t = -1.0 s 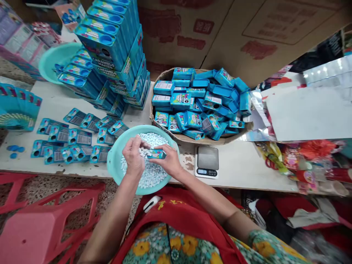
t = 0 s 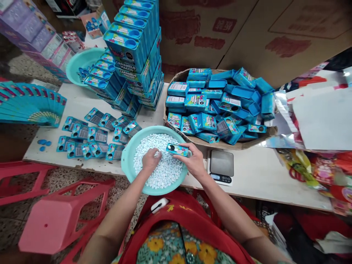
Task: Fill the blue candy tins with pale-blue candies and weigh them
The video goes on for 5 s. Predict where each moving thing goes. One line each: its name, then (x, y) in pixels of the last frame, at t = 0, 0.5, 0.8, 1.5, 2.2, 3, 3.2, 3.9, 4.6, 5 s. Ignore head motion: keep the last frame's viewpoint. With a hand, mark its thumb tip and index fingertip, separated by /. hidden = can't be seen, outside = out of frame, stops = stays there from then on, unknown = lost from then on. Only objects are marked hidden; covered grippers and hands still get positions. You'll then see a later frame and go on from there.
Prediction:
blue candy tin: (178, 150) (166, 158) (166, 160) (170, 156) (169, 157) (239, 162) (240, 161) (235, 162) stops
blue candy tin: (195, 122) (195, 122) (195, 122) (195, 122) (195, 122) (195, 122) (201, 119) (194, 168) (192, 162) (172, 158)
left hand: (162, 152)/(161, 153) (147, 142)/(147, 144) (149, 140)/(148, 143) (151, 137)/(155, 143) (156, 136)/(159, 144) (209, 129)/(203, 122) (215, 123)/(208, 123) (187, 161)/(184, 164) (168, 161)/(166, 160) (154, 147)/(155, 150)
right hand: (176, 154)/(180, 145) (160, 164)/(164, 154) (161, 164)/(165, 154) (163, 162)/(169, 152) (165, 163)/(170, 153) (239, 164)/(243, 160) (239, 166)/(250, 160) (199, 179)/(207, 149) (192, 163)/(195, 155) (169, 163)/(172, 155)

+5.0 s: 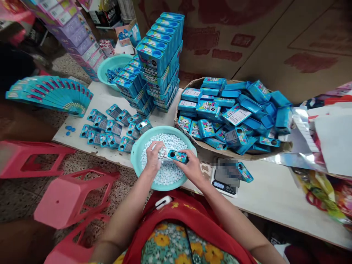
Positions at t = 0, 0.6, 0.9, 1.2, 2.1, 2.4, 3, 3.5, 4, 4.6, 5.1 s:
blue candy tin: (178, 157) (173, 159) (171, 159) (172, 159) (174, 152) (188, 157) (179, 157) (173, 158) (175, 157) (175, 157) (220, 184)
left hand: (163, 143)/(163, 146) (158, 136)/(160, 143) (160, 137)/(161, 145) (159, 135)/(160, 142) (162, 134)/(167, 138) (176, 137)/(175, 136) (165, 144)/(163, 148) (158, 134)/(159, 140) (164, 134)/(164, 142) (167, 130)/(168, 140) (171, 145)/(170, 150)
right hand: (174, 160)/(178, 153) (167, 162)/(171, 154) (166, 162)/(170, 154) (167, 161)/(170, 153) (168, 156)/(173, 147) (186, 159)/(191, 150) (177, 160)/(180, 152) (168, 161)/(171, 153) (171, 160)/(174, 152) (172, 163)/(177, 153) (220, 186)/(226, 179)

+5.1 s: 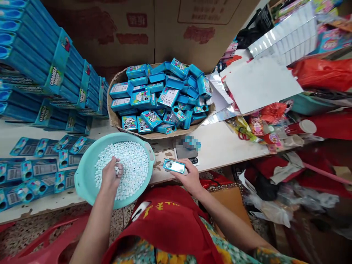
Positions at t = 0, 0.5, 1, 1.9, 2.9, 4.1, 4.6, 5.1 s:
blue candy tin: (191, 143) (191, 143) (193, 144) (134, 165) (118, 170) outside stops
blue candy tin: (174, 167) (169, 162) (168, 164) (168, 164) (168, 164) (165, 161) (139, 165) (126, 171)
left hand: (117, 157)/(119, 161) (118, 155)/(120, 160) (119, 155)/(119, 159) (111, 177)/(111, 168) (90, 185)/(92, 171) (119, 176)/(116, 167) (101, 158)/(109, 162) (88, 157)/(99, 164)
right hand: (171, 172)/(174, 162) (176, 168)/(180, 157) (191, 150)/(200, 141) (126, 174)/(132, 161) (106, 180)/(106, 164) (161, 165)/(167, 157) (135, 171)/(138, 161) (123, 177)/(125, 166)

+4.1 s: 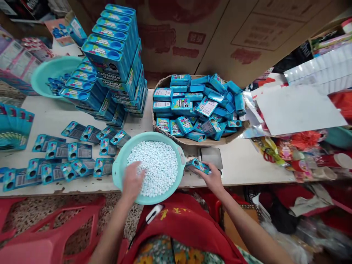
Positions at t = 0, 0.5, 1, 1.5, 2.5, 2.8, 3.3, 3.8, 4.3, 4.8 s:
blue candy tin: (199, 167) (185, 165) (170, 168) (221, 158) stops
blue candy tin: (184, 125) (184, 125) (184, 125) (185, 125) (184, 166) (179, 160) (162, 170) (162, 163) (160, 164) (160, 162)
left hand: (157, 172)/(154, 163) (150, 152)/(153, 157) (146, 149)/(151, 158) (188, 122)/(179, 117) (158, 157)/(153, 157) (153, 156)/(152, 160) (144, 153)/(143, 153) (144, 150)/(148, 156) (146, 148)/(151, 155) (149, 147)/(155, 154)
right hand: (196, 170)/(201, 164) (183, 171)/(185, 161) (170, 174)/(172, 164) (224, 159)/(228, 155) (187, 172)/(185, 161) (179, 166)/(180, 157) (160, 175)/(161, 165) (159, 173)/(159, 163) (158, 171)/(158, 161) (158, 169)/(158, 159)

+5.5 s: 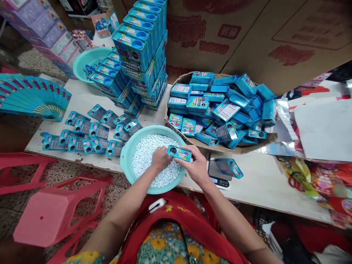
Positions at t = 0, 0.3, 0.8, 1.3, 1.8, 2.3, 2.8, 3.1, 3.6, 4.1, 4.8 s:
blue candy tin: (179, 153) (174, 154) (166, 160) (167, 155) (163, 154) (168, 156) (202, 179) (227, 188) (261, 203) (261, 202) (272, 212)
left hand: (171, 153)/(170, 153) (155, 144)/(154, 149) (148, 136)/(149, 142) (150, 134)/(152, 142) (148, 133)/(151, 142) (149, 132)/(151, 143) (159, 153)/(161, 151) (169, 154)/(166, 150) (170, 153)/(167, 151) (203, 160)/(198, 157) (248, 161)/(251, 164)
right hand: (176, 157)/(180, 147) (170, 159)/(174, 150) (161, 162)/(163, 153) (161, 161)/(164, 151) (157, 160)/(160, 149) (165, 162)/(168, 151) (199, 188)/(200, 173) (224, 196)/(225, 182) (257, 205)/(260, 198) (259, 205)/(261, 198) (268, 213)/(271, 208)

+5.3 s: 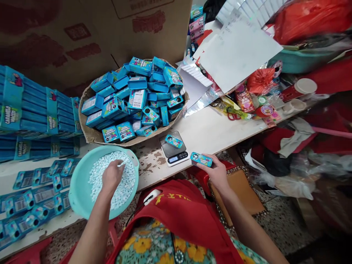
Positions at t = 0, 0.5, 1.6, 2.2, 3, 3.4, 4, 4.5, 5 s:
blue candy tin: (173, 142) (173, 142) (173, 142) (173, 142) (175, 142) (139, 153) (30, 204) (33, 217) (33, 217)
blue candy tin: (201, 160) (201, 160) (206, 162) (202, 160) (204, 160) (187, 147) (172, 146) (172, 146) (132, 161)
left hand: (126, 164)/(125, 163) (123, 170)/(120, 169) (127, 161)/(126, 160) (119, 165)/(120, 165) (168, 138)/(176, 135) (134, 161)/(129, 149) (33, 200)/(18, 208) (88, 181)/(88, 178) (97, 171)/(102, 178)
right hand: (199, 164)/(202, 156) (198, 164)/(201, 155) (203, 166)/(206, 158) (199, 164)/(202, 156) (201, 163)/(204, 155) (180, 152)/(186, 142) (184, 153)/(192, 146) (183, 151)/(187, 143) (125, 169)/(125, 156)

